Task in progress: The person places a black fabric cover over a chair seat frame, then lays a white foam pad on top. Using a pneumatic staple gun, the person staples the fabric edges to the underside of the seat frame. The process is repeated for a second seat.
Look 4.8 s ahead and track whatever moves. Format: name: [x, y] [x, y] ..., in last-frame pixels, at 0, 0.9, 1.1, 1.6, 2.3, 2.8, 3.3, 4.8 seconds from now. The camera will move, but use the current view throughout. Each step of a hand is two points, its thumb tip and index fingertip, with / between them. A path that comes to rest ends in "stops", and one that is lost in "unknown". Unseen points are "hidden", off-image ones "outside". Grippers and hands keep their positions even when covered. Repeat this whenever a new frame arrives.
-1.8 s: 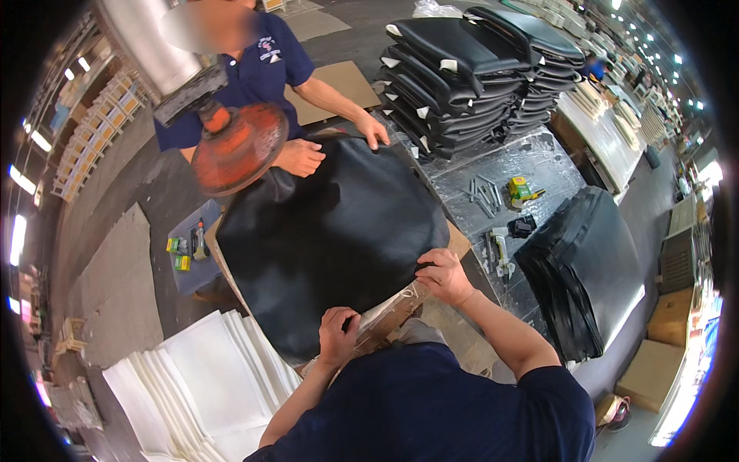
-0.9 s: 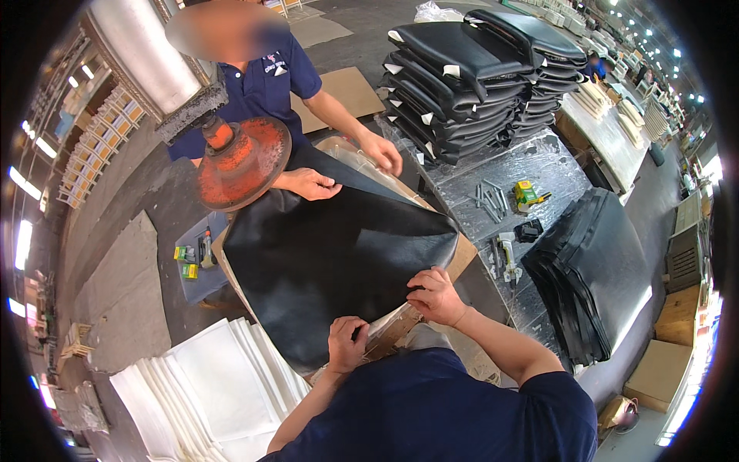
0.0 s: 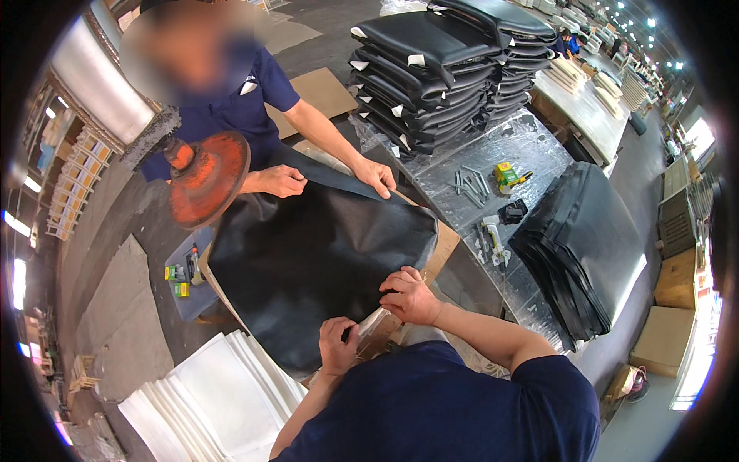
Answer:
black leather-like cover sheet: [318, 252] [320, 260] [313, 254] [336, 245] [339, 241] [335, 232] [335, 230] [315, 242]
left hand: [356, 327]/[353, 324] [303, 373]/[299, 364] [256, 356]/[257, 353] [237, 301]/[253, 297] [308, 322]/[309, 316] [312, 320]/[314, 315] [312, 320]/[313, 316] [332, 310]/[340, 301]
right hand: [385, 309]/[383, 305] [405, 300]/[402, 296] [404, 296]/[408, 293] [401, 280]/[403, 289] [403, 282]/[406, 291] [404, 283]/[409, 292] [404, 284]/[409, 293] [436, 222]/[430, 224]

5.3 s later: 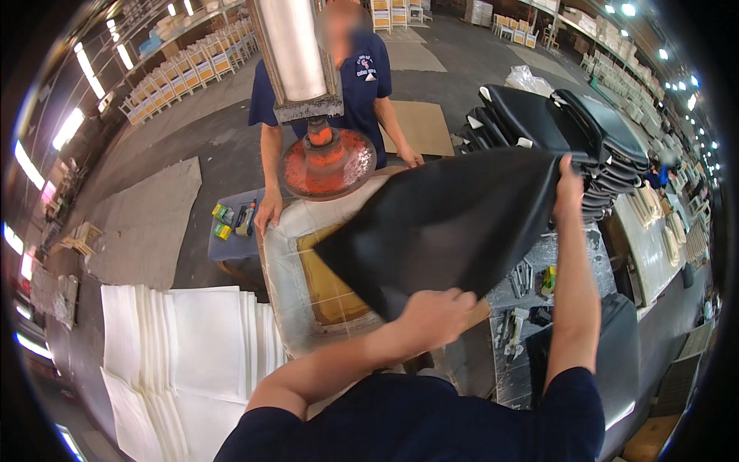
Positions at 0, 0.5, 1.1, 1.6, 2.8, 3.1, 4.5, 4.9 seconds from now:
black leather-like cover sheet: [445, 229] [486, 182] [365, 285] [355, 278] [348, 276] [349, 275] [317, 292] [317, 292]
plywood seat with white foam pad: [127, 416] [127, 416] [127, 416] [127, 416] [127, 416] [127, 416] [127, 416] [79, 414]
left hand: [468, 317]/[463, 308] [364, 250]/[390, 248] [283, 315]/[287, 312] [258, 304]/[267, 299] [280, 339]/[283, 339] [280, 340]/[282, 341] [156, 422]/[163, 423] [137, 424]/[141, 420]
right hand: [565, 149]/[556, 164] [375, 155]/[385, 156] [413, 281]/[418, 268] [464, 271]/[472, 276] [455, 273]/[458, 281] [461, 277]/[464, 285] [340, 354]/[343, 345] [315, 342]/[319, 333]

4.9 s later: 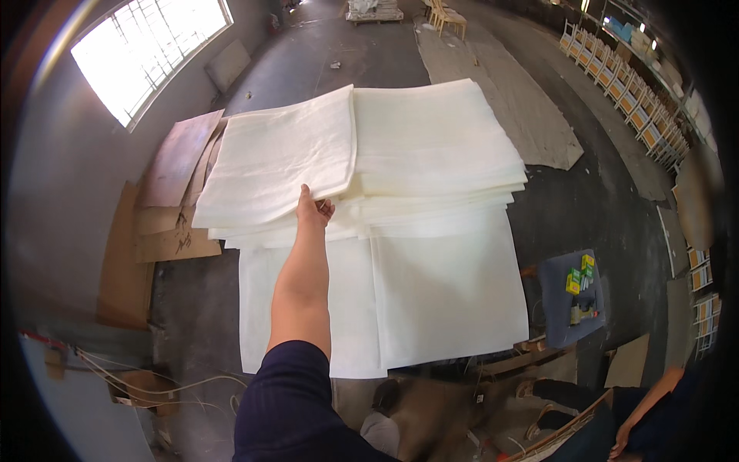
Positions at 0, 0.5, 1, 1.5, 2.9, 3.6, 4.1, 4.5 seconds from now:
plywood seat with white foam pad: [283, 156] [290, 180] [285, 176] [243, 186] [488, 416] hidden outside outside
left hand: [304, 181]/[315, 189] [295, 233]/[301, 233] [278, 206]/[286, 204] [177, 169]/[188, 166] outside/[332, 460] outside outside [522, 452]/[524, 405]
right hand: outside outside outside [506, 461]/[516, 444] [522, 451]/[532, 419] unknown

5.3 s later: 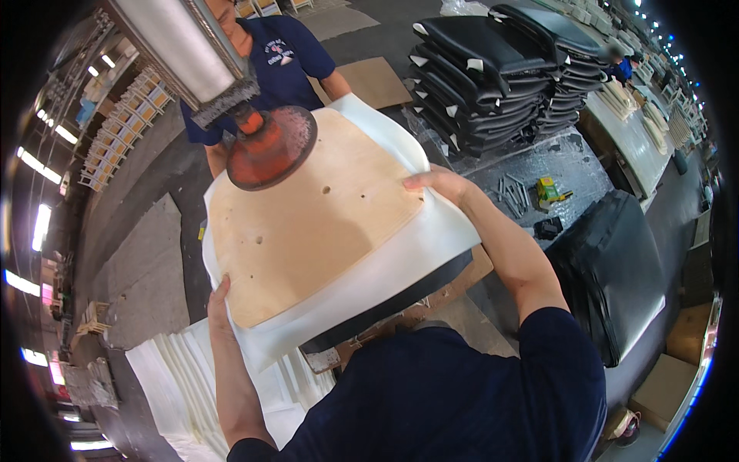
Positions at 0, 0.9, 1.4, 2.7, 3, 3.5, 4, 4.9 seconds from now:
black leather-like cover sheet: [393, 303] hidden hidden hidden hidden hidden hidden [447, 186]
plywood seat with white foam pad: [318, 214] [336, 221] [334, 220] [329, 229] [337, 231] stops
left hand: [227, 273]/[241, 267] [264, 304]/[270, 290] [283, 299]/[281, 290] [302, 307]/[284, 302] [269, 301]/[274, 300] [274, 304]/[279, 301] [277, 297]/[287, 299] [282, 298]/[289, 308]
right hand: [403, 183]/[389, 171] [426, 201]/[419, 194] [425, 216]/[426, 204] [438, 225]/[450, 210] [458, 188]/[461, 189] [446, 205]/[446, 207] [440, 214]/[451, 203] [448, 206]/[460, 202]

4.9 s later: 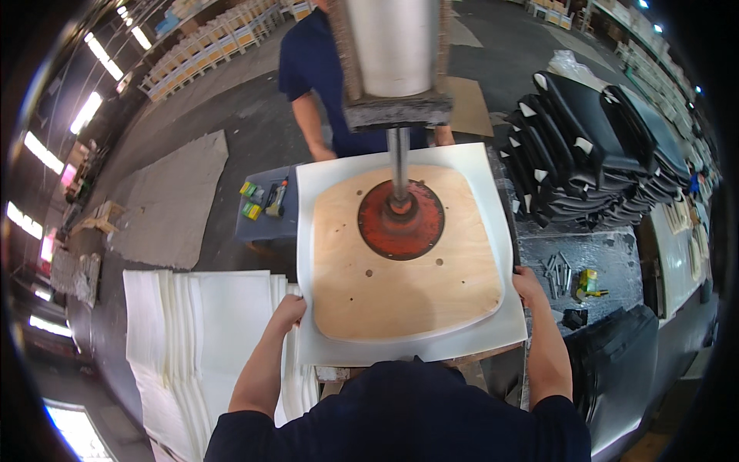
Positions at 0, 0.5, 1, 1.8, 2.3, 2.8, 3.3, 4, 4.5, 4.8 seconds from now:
black leather-like cover sheet: [516, 260] [407, 277] [300, 287] [470, 231] [378, 347] [406, 346] [406, 346] [389, 354] [389, 344] [387, 342]
left hand: [309, 298]/[311, 310] [304, 299]/[310, 304] [310, 295]/[308, 309] [315, 304]/[304, 316] [310, 298]/[305, 316] [386, 322]/[374, 324] [393, 322]/[380, 325] [364, 365]/[360, 366] [353, 344]/[366, 353] [344, 335]/[352, 347]
right hand: [501, 272]/[510, 269] [498, 273]/[497, 275] [498, 270]/[500, 278] [512, 253]/[504, 282] [494, 256]/[493, 266] [439, 301]/[448, 313] [439, 300]/[448, 312] [430, 351]/[429, 342] [418, 333]/[420, 332] [413, 337]/[418, 334]

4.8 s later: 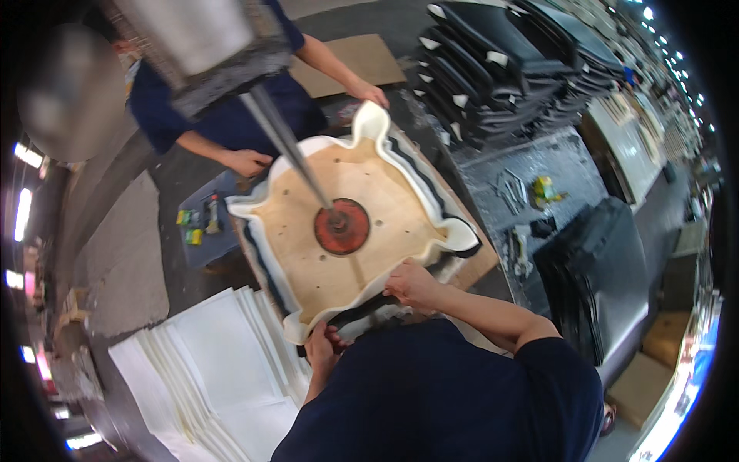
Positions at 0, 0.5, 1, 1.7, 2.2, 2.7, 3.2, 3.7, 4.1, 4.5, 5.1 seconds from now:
black leather-like cover sheet: [360, 312] [404, 287] [447, 262] [439, 264] [428, 281] [423, 281] [421, 266] [412, 258] stops
pneumatic staple gun: [517, 246] [517, 246] [517, 246] [511, 248] [526, 291] [486, 309] [463, 282] [443, 256] [444, 253] [447, 252] [440, 252]
left hand: [319, 318]/[332, 328] [310, 304]/[326, 310] [423, 286]/[417, 263] [418, 274]/[417, 269] [422, 307]/[420, 285] [417, 280]/[408, 277] [414, 262]/[405, 265] [417, 259]/[409, 261] stops
right hand: [387, 297]/[390, 293] [426, 266]/[426, 261] [498, 260]/[497, 258] [511, 250]/[518, 247] [522, 280]/[524, 274] [475, 310]/[475, 297] [449, 286]/[450, 279] [426, 259]/[435, 260] [426, 256]/[441, 262] [427, 256]/[439, 262] [422, 258]/[435, 260]

